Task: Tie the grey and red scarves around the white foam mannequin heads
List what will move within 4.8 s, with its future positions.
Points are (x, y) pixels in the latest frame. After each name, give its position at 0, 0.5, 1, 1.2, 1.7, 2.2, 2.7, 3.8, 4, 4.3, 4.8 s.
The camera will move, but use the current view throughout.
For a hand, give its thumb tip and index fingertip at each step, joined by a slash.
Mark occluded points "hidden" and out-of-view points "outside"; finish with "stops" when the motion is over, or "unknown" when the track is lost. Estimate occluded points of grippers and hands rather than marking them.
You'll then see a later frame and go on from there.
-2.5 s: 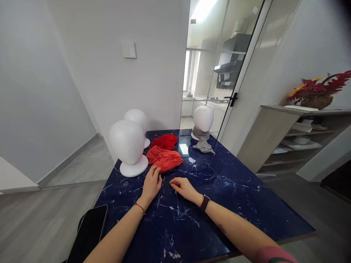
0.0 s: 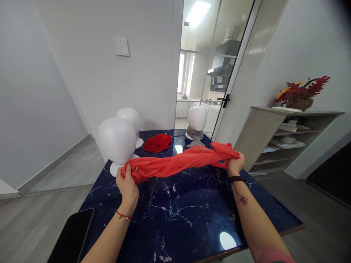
coral red scarf: (184, 161) (185, 172) (194, 165) (207, 158) (206, 165) (214, 163) (209, 165) (209, 190) (204, 196) (167, 169) (160, 159)
white foam mannequin head: (118, 145) (118, 145) (118, 145) (119, 144) (119, 144) (163, 155) stops
left hand: (131, 164)/(131, 167) (153, 174)/(155, 167) (135, 170)/(126, 167) (134, 163)/(108, 163) (134, 162)/(121, 159) (171, 178)/(156, 168) (170, 176)/(154, 167) (203, 210)/(196, 178) (191, 203)/(197, 203) (125, 168)/(123, 172) (68, 156)/(82, 149)
right hand: (231, 153)/(232, 150) (177, 179)/(178, 159) (201, 162)/(198, 159) (213, 157)/(213, 151) (192, 168)/(187, 158) (196, 160)/(197, 159) (189, 165)/(187, 155) (207, 198)/(204, 198) (214, 197)/(208, 192) (222, 172)/(218, 170) (234, 165)/(227, 158)

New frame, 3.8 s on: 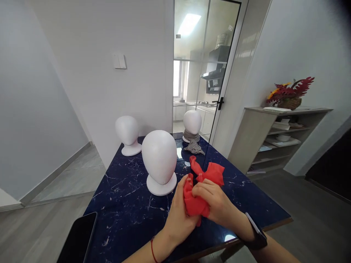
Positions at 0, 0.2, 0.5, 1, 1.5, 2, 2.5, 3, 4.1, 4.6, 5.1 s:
coral red scarf: (200, 190) (197, 196) (163, 173) (156, 164) (142, 225) (167, 203) (147, 241) (162, 237) (171, 215) stops
left hand: (196, 209)/(189, 180) (184, 202)/(189, 202) (124, 173)/(123, 176) (80, 166)/(91, 160) (93, 168)/(97, 175) (104, 193)/(102, 196) (104, 208)/(116, 193) (120, 209)/(123, 205) (95, 189)/(105, 187) (112, 203)/(119, 196) (122, 205)/(125, 207)
right hand: (198, 196)/(195, 197) (205, 196)/(199, 192) (215, 174)/(211, 172) (225, 167)/(219, 160) (155, 244)/(146, 215) (199, 230)/(191, 218) (173, 213)/(172, 204) (194, 192)/(193, 192) (236, 172)/(235, 175) (222, 188)/(215, 183) (207, 189)/(205, 193)

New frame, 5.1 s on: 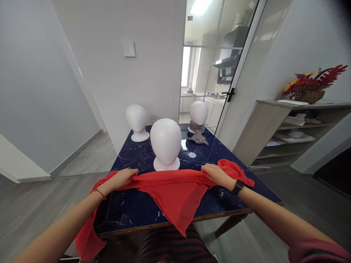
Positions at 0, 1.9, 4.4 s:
coral red scarf: (174, 188) (174, 186) (175, 177)
right hand: (206, 172)/(204, 175) (184, 183)/(180, 183) unknown

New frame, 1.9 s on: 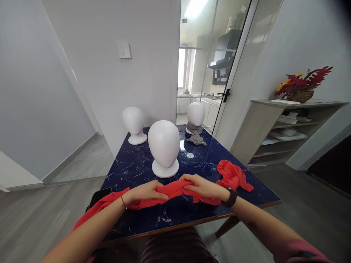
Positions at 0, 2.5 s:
coral red scarf: (174, 190) (175, 180)

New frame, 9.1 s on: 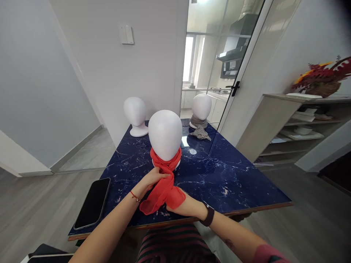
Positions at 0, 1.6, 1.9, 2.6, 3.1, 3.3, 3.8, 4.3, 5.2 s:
coral red scarf: (165, 179) (168, 175) (166, 175) (167, 174) (167, 172) (167, 172) (165, 170) stops
left hand: (173, 175)/(170, 174) (166, 163)/(166, 169) unknown
right hand: (166, 208)/(165, 210) (182, 193)/(181, 196) (173, 173)/(171, 176) (173, 161)/(167, 164) (177, 164)/(177, 161) (175, 170)/(169, 166) (179, 163)/(174, 161) (182, 159)/(180, 157) (184, 155)/(182, 156)

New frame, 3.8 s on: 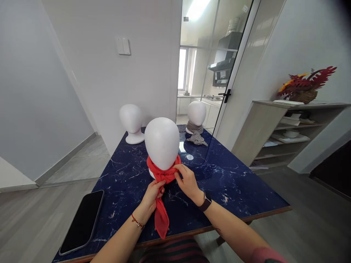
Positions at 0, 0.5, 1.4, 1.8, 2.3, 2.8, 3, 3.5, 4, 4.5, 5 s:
coral red scarf: (163, 179) (163, 178) (162, 178) (162, 177) (162, 177) (164, 182) (165, 184) (166, 185) stops
left hand: (168, 179)/(164, 182) (168, 176)/(165, 181) (166, 178)/(163, 183) (162, 183)/(157, 182) (162, 182)/(160, 182) (166, 179)/(166, 178) (169, 181)/(166, 182) (161, 178)/(162, 180) (157, 180)/(154, 177) (157, 163)/(155, 155) (143, 164)/(141, 159)
right hand: (177, 171)/(172, 169) (180, 167)/(178, 165) (182, 162)/(180, 163) (185, 157)/(184, 158) (186, 161)/(184, 159) (166, 214)/(162, 212) (170, 206)/(169, 200) (171, 174)/(172, 181) (177, 172)/(179, 173) (178, 161)/(176, 158) (185, 161)/(181, 158)

